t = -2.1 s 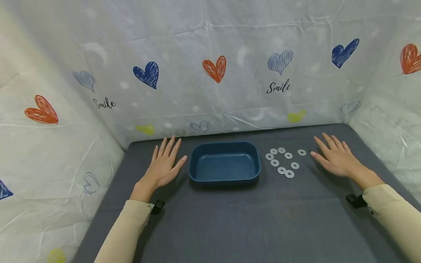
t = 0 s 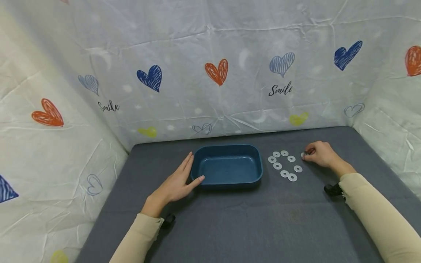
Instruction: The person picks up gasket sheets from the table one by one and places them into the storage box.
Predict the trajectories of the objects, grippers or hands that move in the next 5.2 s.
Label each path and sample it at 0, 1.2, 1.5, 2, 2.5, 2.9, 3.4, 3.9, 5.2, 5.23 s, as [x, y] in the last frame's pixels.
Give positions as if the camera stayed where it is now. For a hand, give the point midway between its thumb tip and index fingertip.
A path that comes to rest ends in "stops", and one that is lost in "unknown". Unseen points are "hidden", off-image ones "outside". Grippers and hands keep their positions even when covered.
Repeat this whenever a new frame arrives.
small silver ring gasket: [304, 155] [303, 155] [303, 155] [304, 155] [305, 155] [305, 154] [303, 154] [294, 154] [258, 156] [257, 156]
right hand: [288, 154] [289, 155] [289, 155] [289, 156] [288, 156] [289, 154] [286, 154] [278, 155] [243, 157] [242, 157]

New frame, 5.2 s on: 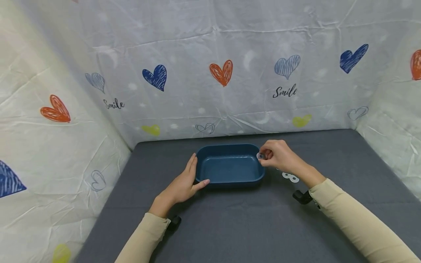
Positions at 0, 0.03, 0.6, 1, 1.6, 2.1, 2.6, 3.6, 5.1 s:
small silver ring gasket: [261, 156] [260, 156] [243, 157] [229, 159] [220, 158] [212, 160] [212, 164] stops
right hand: [245, 157] [244, 157] [228, 158] [215, 159] [206, 158] [198, 160] [197, 162] [202, 163] [232, 165]

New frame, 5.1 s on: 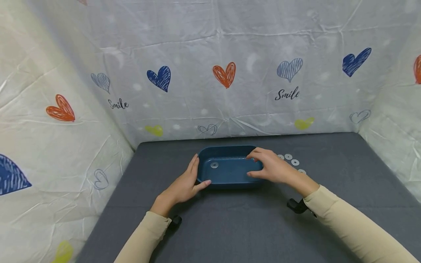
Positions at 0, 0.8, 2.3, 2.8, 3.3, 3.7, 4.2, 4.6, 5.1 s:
small silver ring gasket: hidden hidden [296, 180] [296, 180] [297, 182] [298, 184] [299, 181] [292, 174] [281, 170]
right hand: [233, 166] [262, 169] [278, 178] [280, 179] [281, 181] [283, 183] [283, 179] [276, 174] [266, 171]

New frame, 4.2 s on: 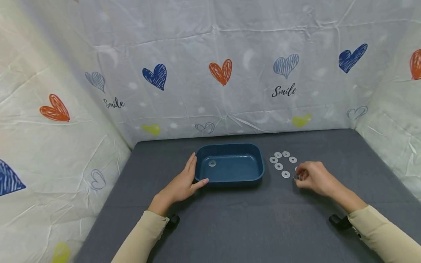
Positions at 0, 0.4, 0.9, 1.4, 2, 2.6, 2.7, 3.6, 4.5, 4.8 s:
small silver ring gasket: [297, 177] [290, 170] [279, 166] [265, 164] [251, 161] [237, 159] [235, 160] [221, 163] [209, 170] [209, 170]
right hand: [280, 176] [274, 171] [264, 168] [251, 164] [236, 161] [223, 160] [220, 160] [206, 164] [195, 171] [195, 171]

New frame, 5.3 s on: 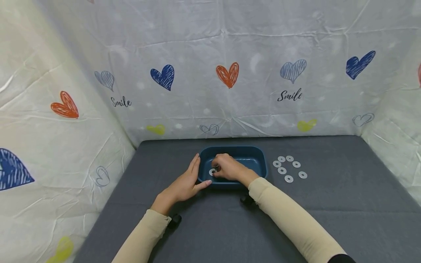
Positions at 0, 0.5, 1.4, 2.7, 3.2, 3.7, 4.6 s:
right hand: [199, 170] [208, 171] [226, 171] [265, 174] [276, 175] [283, 175] [285, 172]

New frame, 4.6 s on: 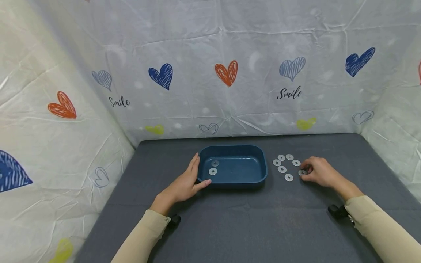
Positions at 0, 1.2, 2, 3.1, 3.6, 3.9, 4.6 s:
small silver ring gasket: [303, 172] [302, 173] [301, 169] [289, 164] [283, 163] [278, 163] [268, 161]
right hand: [285, 171] [286, 172] [284, 168] [273, 164] [266, 163] [262, 163] [252, 161]

